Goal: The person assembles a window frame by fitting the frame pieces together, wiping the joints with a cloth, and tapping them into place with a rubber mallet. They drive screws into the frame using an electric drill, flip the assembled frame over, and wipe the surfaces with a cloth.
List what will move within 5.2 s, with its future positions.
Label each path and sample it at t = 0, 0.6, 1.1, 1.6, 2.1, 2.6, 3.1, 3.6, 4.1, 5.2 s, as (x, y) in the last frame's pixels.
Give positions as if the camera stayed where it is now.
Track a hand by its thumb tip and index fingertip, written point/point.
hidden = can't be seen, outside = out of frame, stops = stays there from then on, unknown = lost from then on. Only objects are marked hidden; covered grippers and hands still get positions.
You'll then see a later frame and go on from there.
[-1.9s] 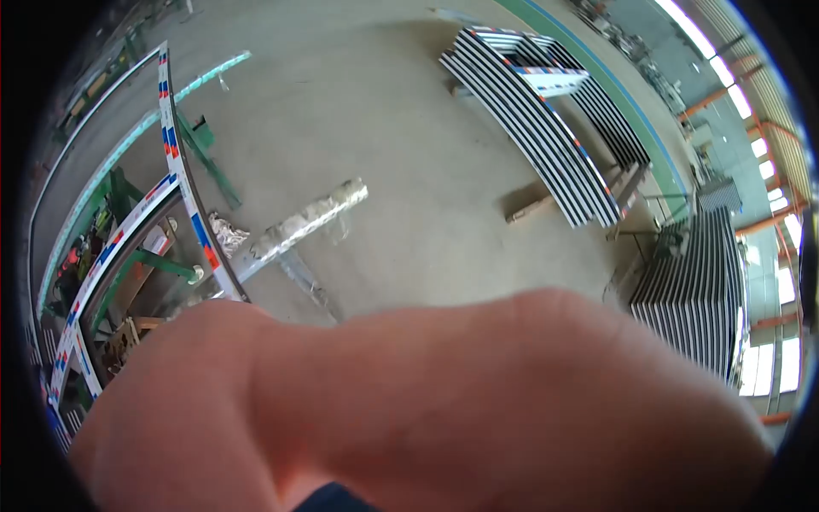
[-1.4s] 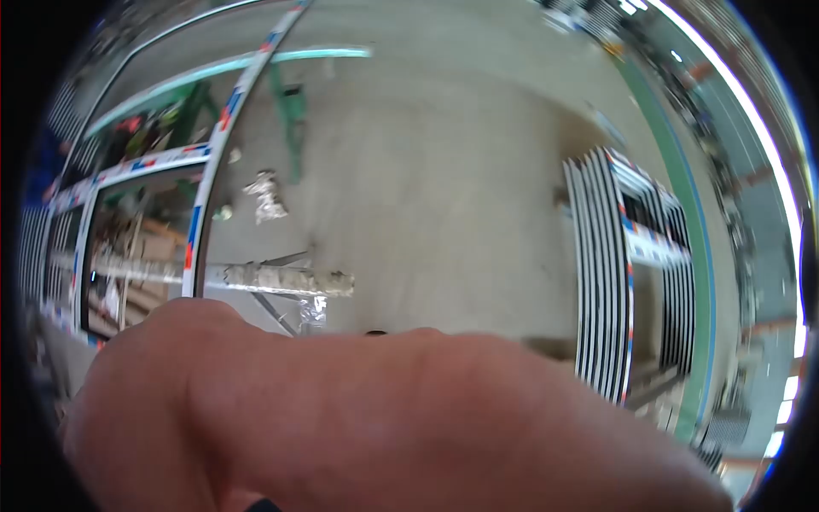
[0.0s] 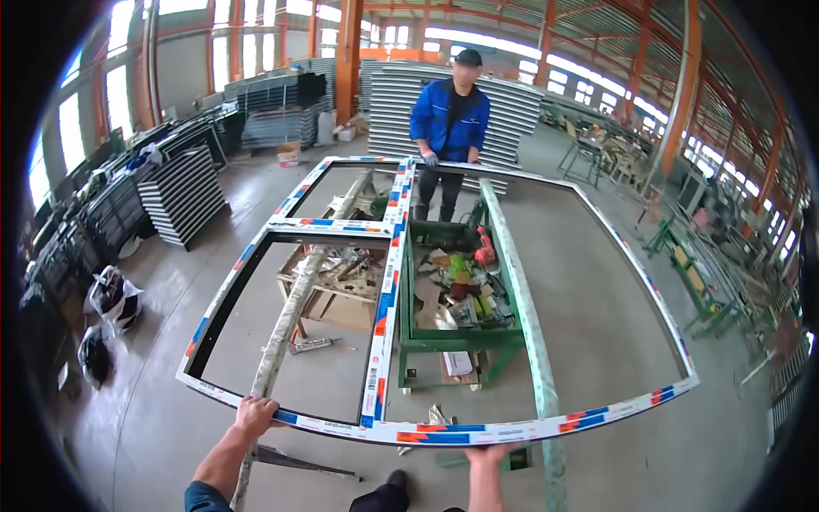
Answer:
window frame with printed protective tape: (442, 262) (499, 225) (465, 206) (426, 185) (354, 278) (359, 282) (375, 300) (390, 268) (391, 265) (386, 270)
left hand: (286, 426)/(273, 412) (379, 480)/(334, 451) unknown
right hand: (530, 434)/(502, 411) (802, 303)/(791, 255) unknown

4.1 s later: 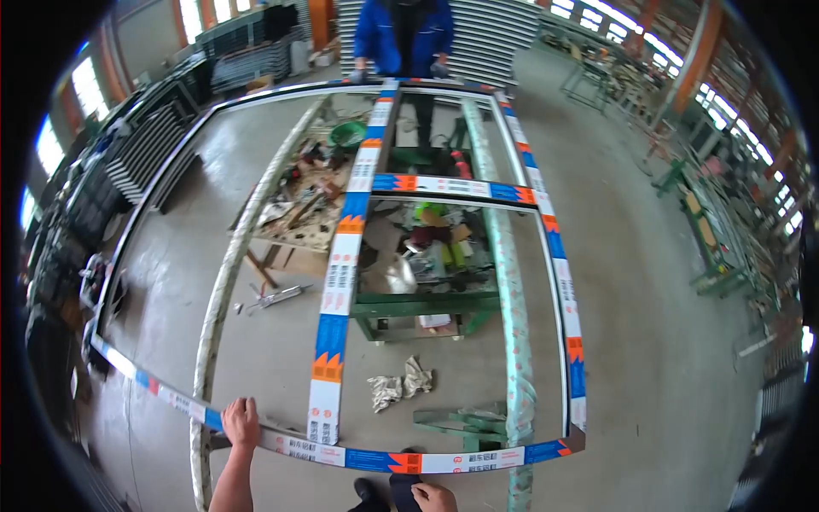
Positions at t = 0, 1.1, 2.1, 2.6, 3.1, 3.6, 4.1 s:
window frame with printed protective tape: (320, 230) (314, 239) (347, 185) stops
crumpled stained white rag: (385, 392) (385, 392) (385, 392) (385, 392) (383, 434) outside outside
left hand: (249, 402)/(249, 408) (250, 402)/(250, 414) (247, 404)/(245, 400) (231, 430)/(230, 425) unknown
right hand: (413, 491)/(414, 488) (389, 485)/(394, 486) (374, 465)/(380, 456) (394, 408)/(395, 402) unknown

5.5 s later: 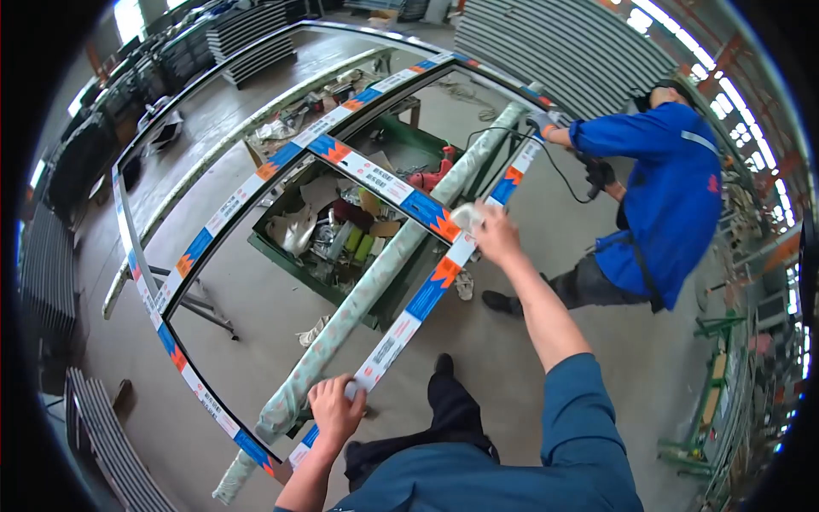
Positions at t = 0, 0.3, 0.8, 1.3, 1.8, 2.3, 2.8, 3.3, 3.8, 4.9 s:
crumpled stained white rag: (466, 218) (457, 227) (445, 193) (462, 225) (405, 187) (406, 195) (324, 131) (353, 107) (402, 83) (343, 167)
left hand: (360, 392)/(351, 381) (361, 387)/(348, 379) (359, 383)/(342, 375) (358, 384)/(344, 376) (360, 384)/(345, 374) (368, 335)/(357, 334) (367, 340)/(361, 343) (356, 247)/(348, 240) (356, 142)/(356, 135) (325, 169)/(322, 167)
right hand: (477, 227)/(481, 204) (459, 230)/(459, 214) (443, 182)/(444, 166) (459, 232)/(463, 222) (415, 188)/(409, 182) (411, 187)/(407, 177) (324, 122)/(326, 117) (346, 106)/(347, 107) (390, 78)/(393, 81) (355, 152)/(344, 153)

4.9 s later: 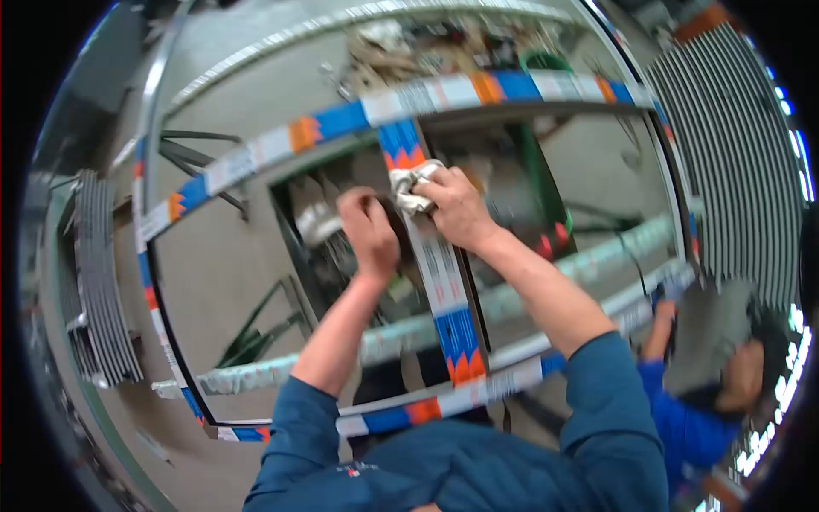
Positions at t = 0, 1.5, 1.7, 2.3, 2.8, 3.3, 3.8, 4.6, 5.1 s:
crumpled stained white rag: (413, 187) (663, 249) (710, 233) (620, 119) (521, 263) (348, 432) (247, 340) (254, 294) (254, 294)
left hand: (374, 201)/(372, 193) (428, 227)/(429, 215) (427, 228)/(430, 217) (431, 228)/(434, 221) (432, 280)/(432, 263) (311, 480)/(323, 461) (215, 383)/(205, 367) (307, 227)/(297, 221) (312, 228)/(311, 220)
right hand: (434, 199)/(417, 190) (683, 273)/(693, 258) (718, 244)/(725, 238) (650, 141)/(648, 128) (580, 278)/(574, 248) (375, 475)/(348, 452) (370, 464)/(307, 458) (418, 485)/(363, 453) (340, 419)/(317, 400)

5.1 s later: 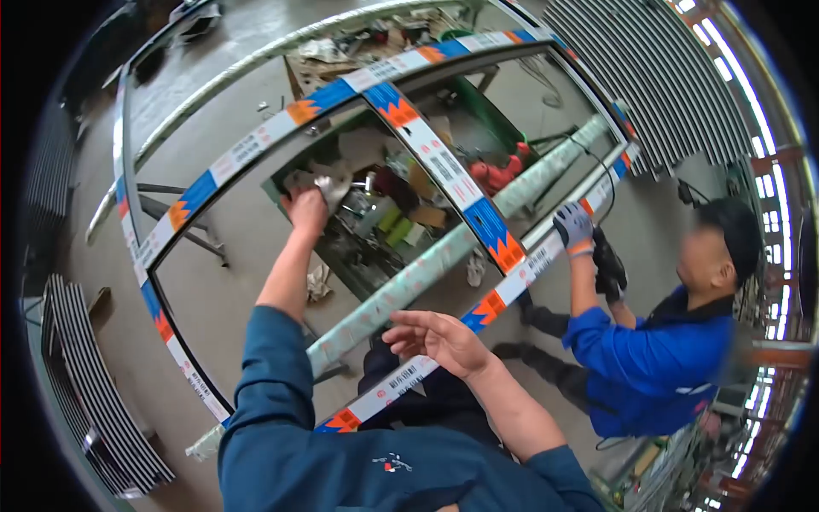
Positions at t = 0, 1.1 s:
smooth off-white cloth: (328, 187) (446, 325)
left hand: (320, 201)/(316, 196) (405, 301)/(414, 302)
right hand: (430, 313)/(396, 315) (450, 344)/(402, 345)

